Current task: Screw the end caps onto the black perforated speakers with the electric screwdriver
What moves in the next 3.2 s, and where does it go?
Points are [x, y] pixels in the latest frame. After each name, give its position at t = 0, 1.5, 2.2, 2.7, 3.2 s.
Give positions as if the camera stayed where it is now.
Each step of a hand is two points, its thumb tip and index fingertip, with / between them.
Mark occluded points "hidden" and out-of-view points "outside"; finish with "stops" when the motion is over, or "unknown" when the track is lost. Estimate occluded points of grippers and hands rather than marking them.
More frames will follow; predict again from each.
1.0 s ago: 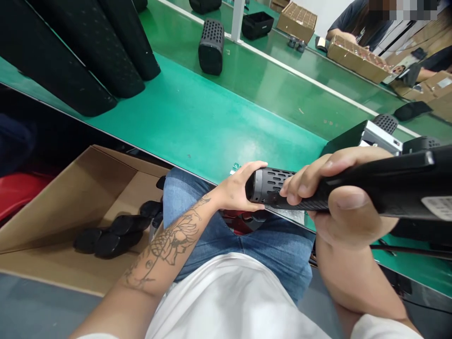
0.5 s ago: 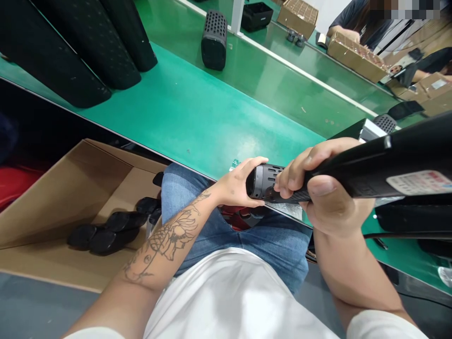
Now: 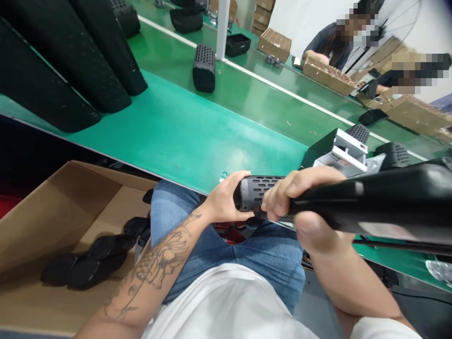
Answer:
black electric screwdriver: [360, 202] [418, 200] [409, 193] [412, 162] [402, 198]
black perforated speaker: [270, 195] [269, 187] stops
left hand: [251, 212]/[252, 174] [273, 205]/[288, 176] [276, 206]/[286, 175] [272, 204]/[284, 174] [265, 203]/[278, 171]
right hand: [291, 218]/[292, 198] [385, 196]/[384, 190] [379, 197]/[376, 189] [386, 156]/[389, 156] [422, 197]/[411, 178]

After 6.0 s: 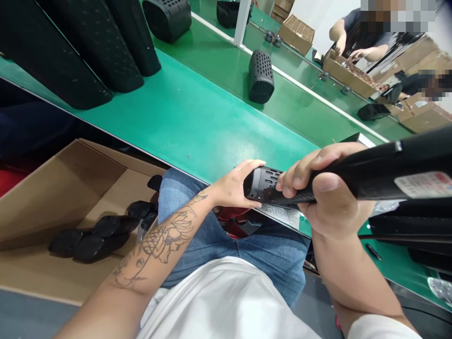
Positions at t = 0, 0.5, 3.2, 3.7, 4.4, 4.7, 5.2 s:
black electric screwdriver: [367, 175] [350, 166] hidden outside outside outside [441, 176]
black perforated speaker: [280, 187] [278, 187] [357, 122] stops
black perforated speaker: [261, 76] [261, 76] [298, 186] stops
left hand: [259, 205]/[267, 165] [260, 208]/[268, 166] [244, 198]/[259, 167] [246, 202]/[265, 172] [249, 201]/[264, 172] stops
right hand: [309, 173]/[318, 170] [299, 173]/[307, 169] unknown

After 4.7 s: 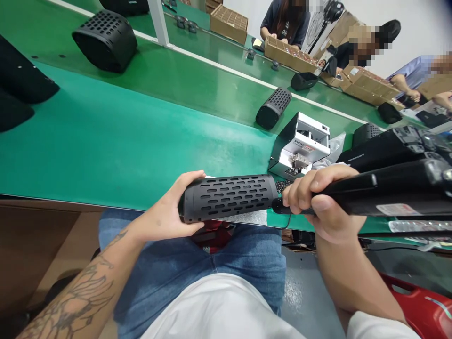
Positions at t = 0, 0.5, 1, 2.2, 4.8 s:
black electric screwdriver: [371, 192] [363, 143] [333, 228] [309, 197] [366, 161]
left hand: [203, 219]/[206, 176] [207, 220]/[205, 174] [212, 220]/[206, 177] [213, 220]/[208, 178] [226, 232]/[191, 202]
right hand: [322, 204]/[322, 194] [333, 137]/[337, 139] [314, 225]/[342, 207] [275, 202]/[289, 184] [324, 140]/[347, 130]

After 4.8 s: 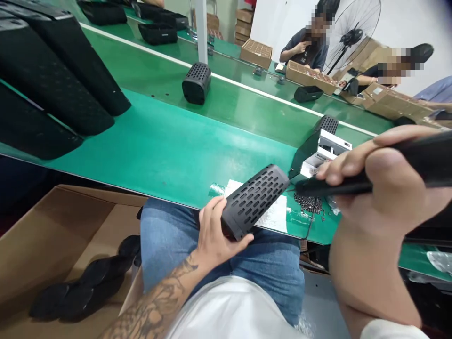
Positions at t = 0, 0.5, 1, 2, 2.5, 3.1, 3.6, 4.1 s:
black electric screwdriver: [388, 169] [388, 162] [384, 208] [363, 199] [378, 161] [356, 209] [326, 191] [332, 194]
black perforated speaker: [254, 201] [263, 211] [254, 194] [255, 195] [259, 198] stops
left hand: [249, 232]/[224, 200] [264, 231]/[291, 219] [270, 214]/[270, 181] [272, 213]/[270, 181] [276, 217]/[274, 182] [253, 215]/[263, 181] stops
right hand: [352, 153]/[372, 146] [362, 152]/[368, 157] [371, 207]/[379, 195] [320, 204]/[335, 199] [358, 153]/[367, 157] [336, 213]/[346, 197] [286, 196]/[298, 189] [281, 204]/[291, 194]

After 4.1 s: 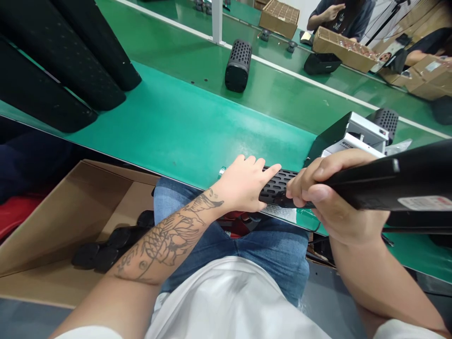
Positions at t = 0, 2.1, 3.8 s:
black electric screwdriver: [374, 184] [377, 201] [444, 148]
black perforated speaker: [268, 186] [269, 191] [310, 143]
left hand: [264, 201]/[276, 168] [253, 206]/[253, 163] [242, 189]/[239, 157]
right hand: [301, 192]/[315, 181] [346, 205]/[357, 178] [399, 136]/[412, 142]

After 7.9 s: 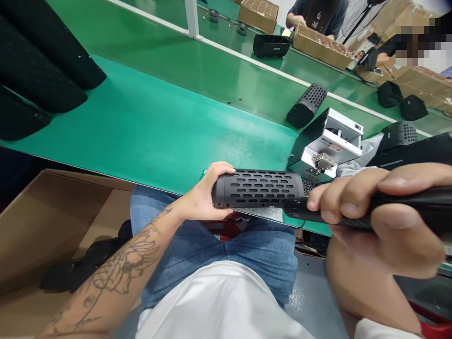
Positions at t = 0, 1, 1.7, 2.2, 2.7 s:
black electric screwdriver: [381, 209] [336, 184] [361, 206] [411, 145] [358, 220]
right hand: [378, 216]/[388, 197] [285, 186]/[304, 176] [315, 212]/[331, 195] [373, 128]/[377, 140] unknown

